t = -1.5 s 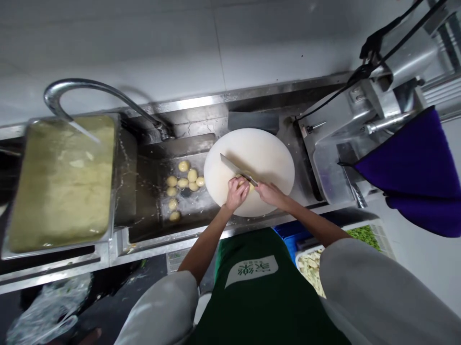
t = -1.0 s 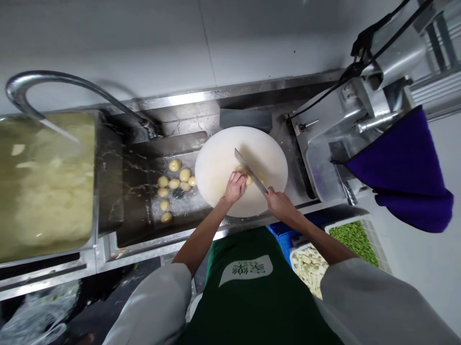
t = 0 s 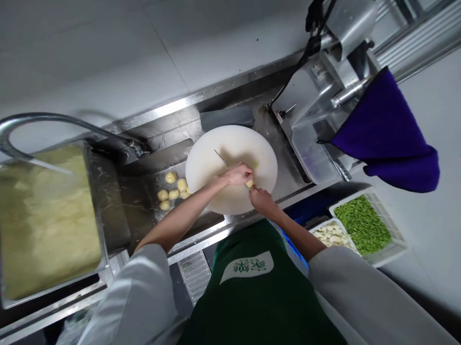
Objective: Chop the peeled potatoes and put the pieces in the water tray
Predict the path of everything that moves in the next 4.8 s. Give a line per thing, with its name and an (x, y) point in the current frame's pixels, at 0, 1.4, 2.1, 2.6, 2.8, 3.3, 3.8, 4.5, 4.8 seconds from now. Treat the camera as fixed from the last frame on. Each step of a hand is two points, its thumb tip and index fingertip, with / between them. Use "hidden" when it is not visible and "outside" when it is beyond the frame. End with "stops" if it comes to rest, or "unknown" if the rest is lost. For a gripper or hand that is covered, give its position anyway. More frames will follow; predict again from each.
steel cleaver with black handle: (226, 163) (218, 169) (222, 178) (219, 186) (225, 181) (260, 183) (236, 179) (224, 170) (222, 169)
peeled yellow potato: (247, 179) (227, 179) (229, 177) (229, 177) (229, 177) (229, 181) (227, 185) stops
left hand: (251, 175)/(246, 180) (217, 185)/(219, 184) (200, 158)/(203, 154) unknown
right hand: (250, 193)/(252, 192) (240, 191)/(244, 193) (248, 195)/(250, 193) (244, 197)/(244, 193) (253, 203)/(258, 202) (277, 209)/(280, 211) (252, 201)/(256, 201) (244, 192)/(246, 191) (242, 190)/(245, 189)

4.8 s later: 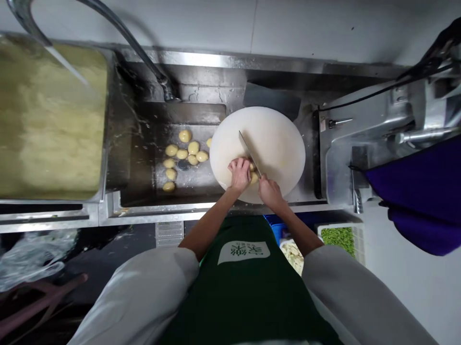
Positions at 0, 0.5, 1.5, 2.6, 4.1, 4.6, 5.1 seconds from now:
steel cleaver with black handle: (251, 154) (251, 155) (243, 152) (239, 153) (234, 150) (235, 151) (237, 154)
peeled yellow potato: (250, 173) (249, 173) (248, 173) (247, 172) (242, 170) stops
left hand: (247, 168)/(250, 164) (245, 169)/(248, 164) (242, 168)/(245, 165) (239, 171)/(243, 166) (236, 171)/(239, 168) (242, 185)/(241, 179) (232, 180)/(233, 177)
right hand: (263, 183)/(263, 183) (260, 182)/(263, 181) (256, 182)/(259, 182) (251, 181)/(254, 181) (247, 181)/(250, 180) (246, 179)/(249, 178) (248, 183)/(251, 183)

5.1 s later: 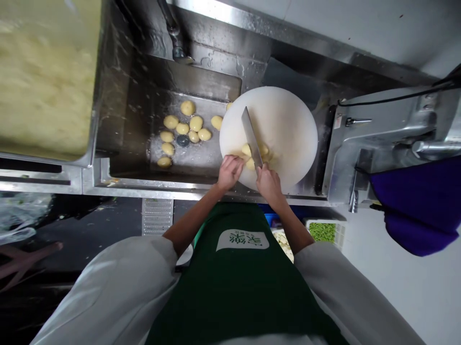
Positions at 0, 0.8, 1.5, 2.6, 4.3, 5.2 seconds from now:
steel cleaver with black handle: (251, 137) (250, 132) (247, 133) (245, 127) (293, 164) (192, 133)
peeled yellow potato: (254, 156) (256, 156) (256, 154) (257, 152) (268, 157) (174, 115)
left hand: (243, 165)/(244, 162) (246, 154)/(249, 152) (245, 154)/(248, 152) (240, 152)/(243, 151) (278, 173)/(270, 153) (198, 130)/(181, 105)
right hand: (259, 170)/(261, 170) (257, 168)/(260, 168) (254, 166)/(256, 167) (254, 159)/(255, 161) (288, 185)/(293, 190) (193, 168)/(200, 167)

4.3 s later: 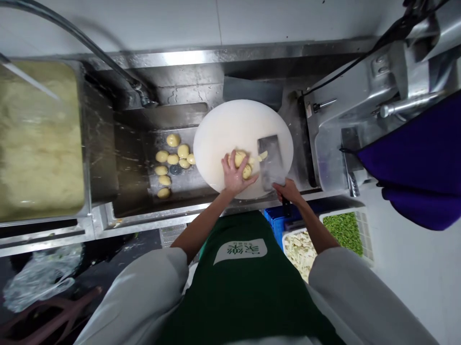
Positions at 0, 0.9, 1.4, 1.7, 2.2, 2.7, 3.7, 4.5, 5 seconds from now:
steel cleaver with black handle: (271, 163) (155, 164) (31, 157) (8, 186) (221, 171) (277, 186) (228, 146) (249, 151) (240, 167)
peeled yellow potato: (243, 164) (131, 154) hidden hidden hidden hidden hidden hidden hidden
peeled yellow potato: (183, 150) (183, 150) (183, 150) (183, 150) (183, 150) (183, 150) (183, 150) (176, 148) (224, 168)
left hand: (257, 177)/(245, 159) (152, 161)/(132, 145) outside (0, 165)/(5, 135) outside (235, 159)/(233, 147) (146, 158)/(151, 152) (180, 148)/(175, 142) (220, 168)/(217, 163)
right hand: (271, 185)/(279, 188) (164, 194)/(171, 191) (68, 188)/(61, 181) (38, 204)/(30, 199) (214, 202)/(231, 207) (271, 205)/(276, 208) (230, 172)/(238, 176) (247, 175)/(253, 177) (251, 191)/(254, 191)

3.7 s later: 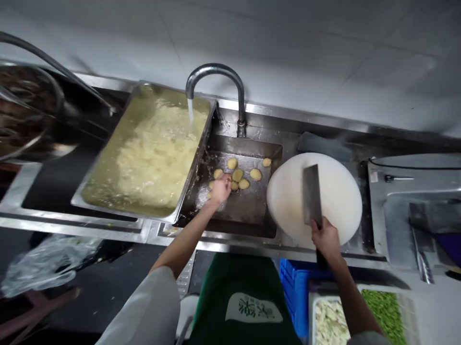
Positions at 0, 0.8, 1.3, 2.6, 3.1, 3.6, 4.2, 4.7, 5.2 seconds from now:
steel cleaver with black handle: (312, 196) (320, 203) (310, 216) (330, 200) (323, 208) (324, 228) (340, 227) (353, 230) (330, 216)
peeled yellow potato: (237, 174) (249, 179) (300, 213) (313, 215) (316, 210) (318, 207) (329, 209) (329, 209) (319, 218)
left hand: (226, 182)/(229, 177) (254, 180)/(249, 173) (300, 214)/(292, 206) (314, 218)/(312, 211) (328, 210)/(329, 210) (332, 211)/(331, 205) (217, 187)/(217, 179) (333, 195)/(332, 187) (303, 228)/(309, 203)
right hand: (311, 222)/(314, 226) (319, 226)/(320, 228) (321, 244)/(319, 244) (345, 233)/(339, 227) (334, 234)/(325, 227) (333, 257)/(326, 248) (351, 260)/(350, 262) (355, 259)/(352, 258) (334, 249)/(331, 250)

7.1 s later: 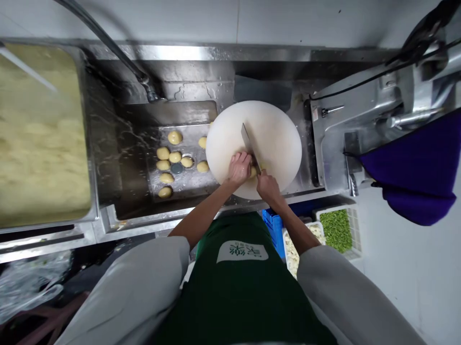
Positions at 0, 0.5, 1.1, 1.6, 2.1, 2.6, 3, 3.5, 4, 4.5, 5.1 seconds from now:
steel cleaver with black handle: (251, 149) (251, 148) (247, 149) (244, 147) (246, 148) (242, 148) (240, 147) (244, 149) (239, 148) stops
peeled yellow potato: (251, 169) (254, 167) (251, 170) (249, 169) (249, 168) (250, 166) (250, 165) (249, 167) (248, 165) (246, 166) (242, 166)
left hand: (249, 163)/(250, 161) (247, 163)/(248, 161) (245, 164)/(247, 162) (246, 165)/(247, 163) (244, 165)/(246, 163) (243, 165)/(245, 163) (243, 165)/(245, 164) (241, 166)/(244, 163) (241, 165)/(244, 164) (241, 166)/(243, 164) (240, 169)/(241, 167)
right hand: (262, 179)/(263, 178) (258, 178)/(260, 178) (256, 178)/(258, 177) (256, 178)/(257, 177) (254, 178)/(257, 178) (253, 178)/(255, 178) (252, 178)/(254, 177) (252, 179)/(256, 179) (251, 179)/(253, 179) (250, 177)/(253, 178) (249, 176)/(251, 176)

